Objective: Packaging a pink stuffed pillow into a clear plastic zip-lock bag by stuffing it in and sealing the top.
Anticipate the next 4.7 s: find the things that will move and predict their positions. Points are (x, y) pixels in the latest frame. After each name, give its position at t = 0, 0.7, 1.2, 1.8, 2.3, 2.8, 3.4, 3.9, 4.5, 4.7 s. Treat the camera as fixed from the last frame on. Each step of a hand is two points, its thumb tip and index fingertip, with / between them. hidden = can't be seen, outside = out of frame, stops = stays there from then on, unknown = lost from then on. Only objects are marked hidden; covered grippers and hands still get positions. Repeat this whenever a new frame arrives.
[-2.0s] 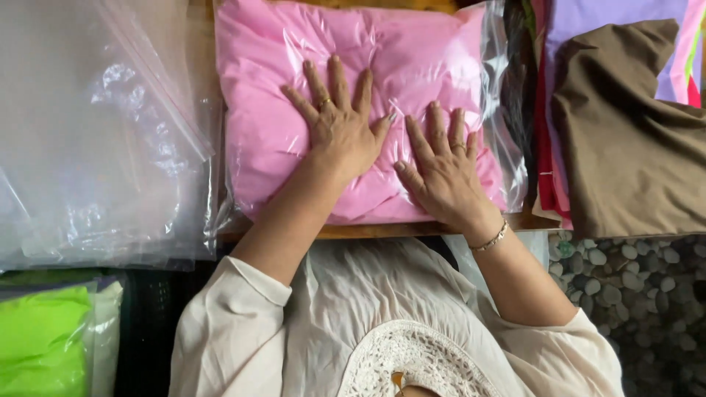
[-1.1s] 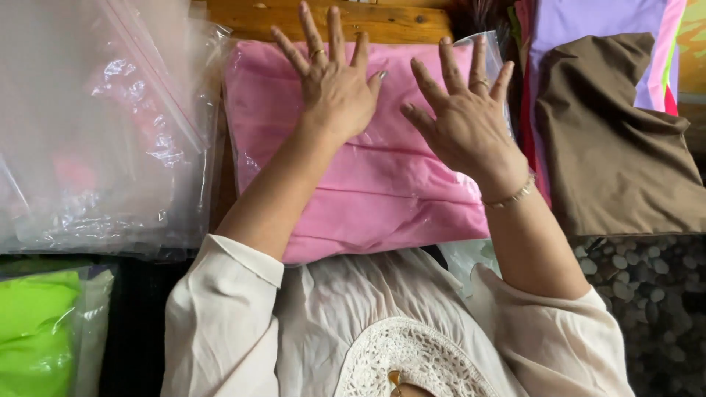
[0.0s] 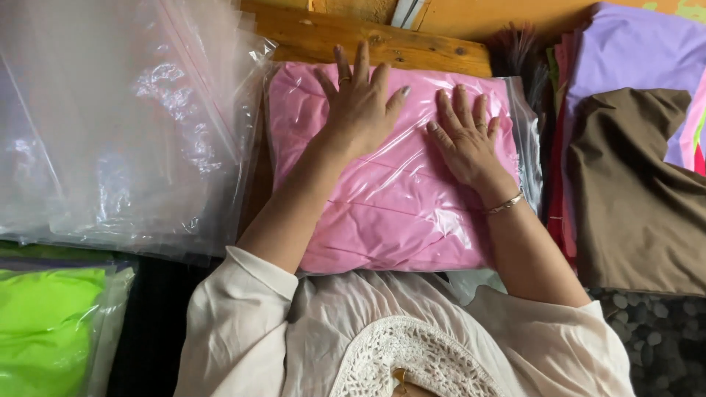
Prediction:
pink pillow in clear zip-lock bag: (395, 168) (403, 164) (400, 165) (377, 140) (376, 144) (380, 148) (413, 153) (430, 152) (427, 153) (421, 154)
left hand: (405, 91)/(385, 68) (385, 122)/(360, 80) (382, 108)/(359, 75) (428, 182)/(389, 118) (405, 173)/(375, 115) (410, 180)/(387, 126) (440, 201)/(430, 162) (394, 119)/(381, 79) (391, 115)/(375, 75) (415, 127)/(396, 81)
right hand: (431, 126)/(443, 89) (391, 124)/(410, 81) (445, 113)/(463, 76) (493, 84)/(521, 118) (402, 140)/(420, 94) (439, 126)/(453, 93) (459, 102)/(478, 44) (444, 112)/(452, 79) (518, 124)/(568, 100) (517, 137)/(535, 126)

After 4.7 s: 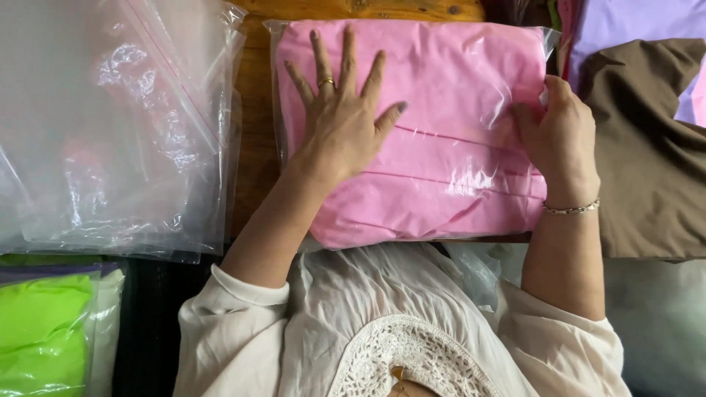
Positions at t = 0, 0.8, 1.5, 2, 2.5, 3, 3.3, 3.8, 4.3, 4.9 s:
pink pillow in clear zip-lock bag: (414, 130) (387, 127) (394, 125) (401, 142) (401, 139) (393, 141) (381, 140) (390, 140) stops
left hand: (405, 102)/(381, 50) (420, 159)/(400, 100) (442, 200)/(419, 131) (477, 109)/(455, 48) (450, 119)/(435, 62) (447, 123)/(435, 65) (448, 119)/(434, 63) (444, 118)/(429, 65) (449, 116)/(430, 60) (397, 70)/(366, 17)
right hand: (518, 104)/(537, 90) (558, 135)/(573, 97) (541, 170)/(552, 170) (533, 139)/(554, 102) (569, 130)/(560, 117) (538, 131)/(571, 115) (522, 138)/(536, 112) (451, 147)/(482, 103) (444, 143)/(475, 103) (461, 161)/(506, 114)

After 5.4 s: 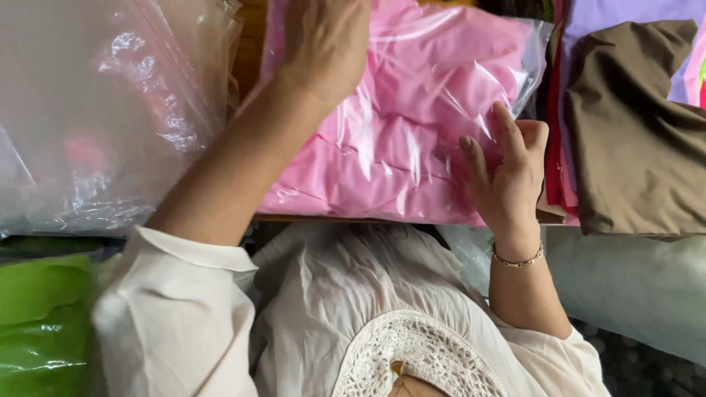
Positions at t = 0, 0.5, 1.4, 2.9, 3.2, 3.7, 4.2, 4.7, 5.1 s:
pink pillow in clear zip-lock bag: (397, 110) (317, 105) (308, 97) (304, 107) (304, 109) (304, 102) stops
left hand: (327, 3)/(352, 21) (415, 47)/outside (455, 106)/(458, 47) (455, 121)/(445, 58) (456, 120)/(444, 58) (455, 119)/(443, 59) (455, 121)/(442, 60) (449, 132)/(441, 59) (449, 134)/(441, 60)
right hand: (467, 141)/(500, 106) (488, 70)/(508, 57) (503, 18)/(450, 38) (425, 209)/(426, 209) (430, 216)/(434, 198) (442, 213)/(443, 209) (426, 219)/(439, 215) (433, 223)/(444, 217) (490, 126)/(487, 121)

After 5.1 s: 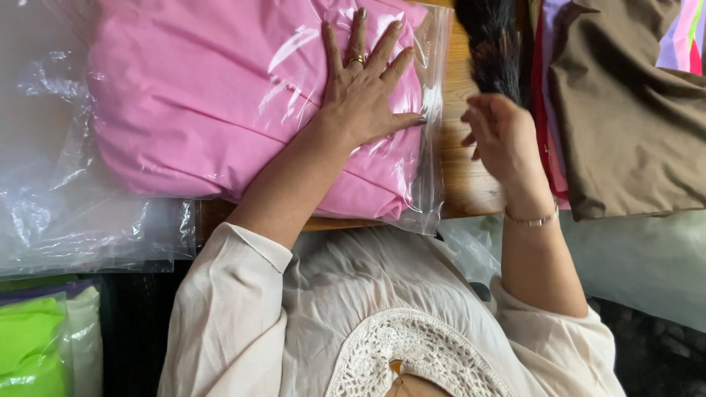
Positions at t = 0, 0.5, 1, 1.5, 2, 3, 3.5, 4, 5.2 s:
left hand: (428, 123)/(413, 42) (427, 121)/(414, 45) (428, 125)/(419, 42) (436, 114)/(423, 34) (429, 123)/(423, 38) outside outside (435, 0)/(428, 4) outside/(422, 5)
right hand: (471, 111)/(467, 105) (442, 21)/(442, 26) (442, 4)/(445, 14) outside/(451, 17) (440, 17)/(442, 23) (429, 16)/(435, 15) (431, 2)/(433, 7) (427, 10)/(431, 16) (428, 21)/(431, 33)

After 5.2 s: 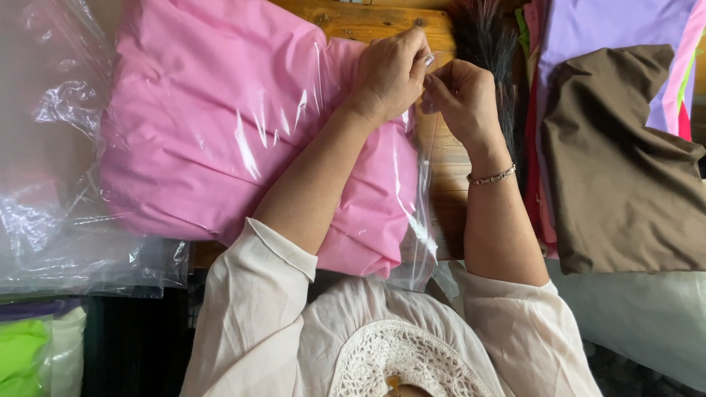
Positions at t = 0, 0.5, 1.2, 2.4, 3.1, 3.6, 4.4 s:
pink pillow in clear zip-lock bag: (265, 140) (267, 140) (269, 143) (325, 131) (326, 127) (393, 107) (376, 105)
left hand: (423, 56)/(421, 63) (426, 43)/(422, 52) (444, 48)/(441, 45) (300, 192)/(341, 145) (346, 200)/(309, 158) (342, 129)/(329, 55) (371, 158)/(361, 94)
right hand: (425, 79)/(428, 90) (424, 140)/(431, 150) (425, 174)/(434, 186) (409, 216)/(415, 210) (419, 129)/(422, 126) (460, 128)/(503, 96) (368, 167)/(378, 107)

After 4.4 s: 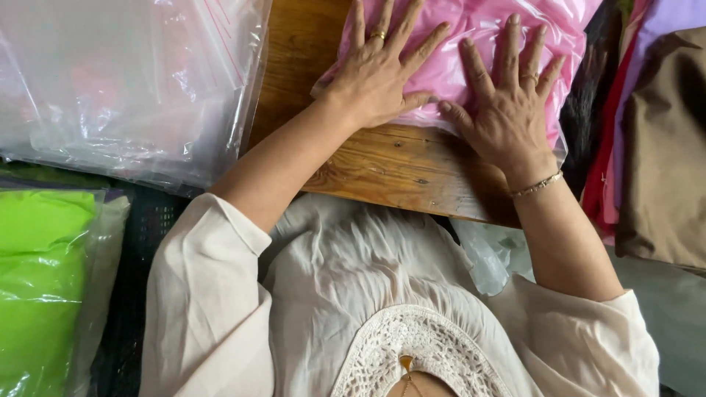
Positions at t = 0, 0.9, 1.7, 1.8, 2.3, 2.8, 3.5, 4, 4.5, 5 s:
pink pillow in clear zip-lock bag: (463, 39) (459, 64) (458, 64) (458, 64) (462, 65) (476, 67) (497, 62) (501, 61) (499, 57) (493, 57)
left hand: (441, 100)/(448, 24) (400, 149)/(394, 140) (409, 156)/(404, 143) (406, 163)/(405, 147) (401, 149)/(394, 151) (405, 142)/(395, 147) (416, 137)/(410, 122) (425, 127)/(416, 129) (422, 128)/(418, 126) (412, 125)/(408, 121)
right hand: (436, 109)/(464, 41) (440, 169)/(444, 148) (454, 148)/(453, 151) (454, 149)/(451, 151) (453, 155)/(461, 143) (455, 149)/(458, 146) (471, 126)/(479, 126) (438, 134)/(447, 123) (421, 135)/(434, 119) (417, 122)/(424, 125)

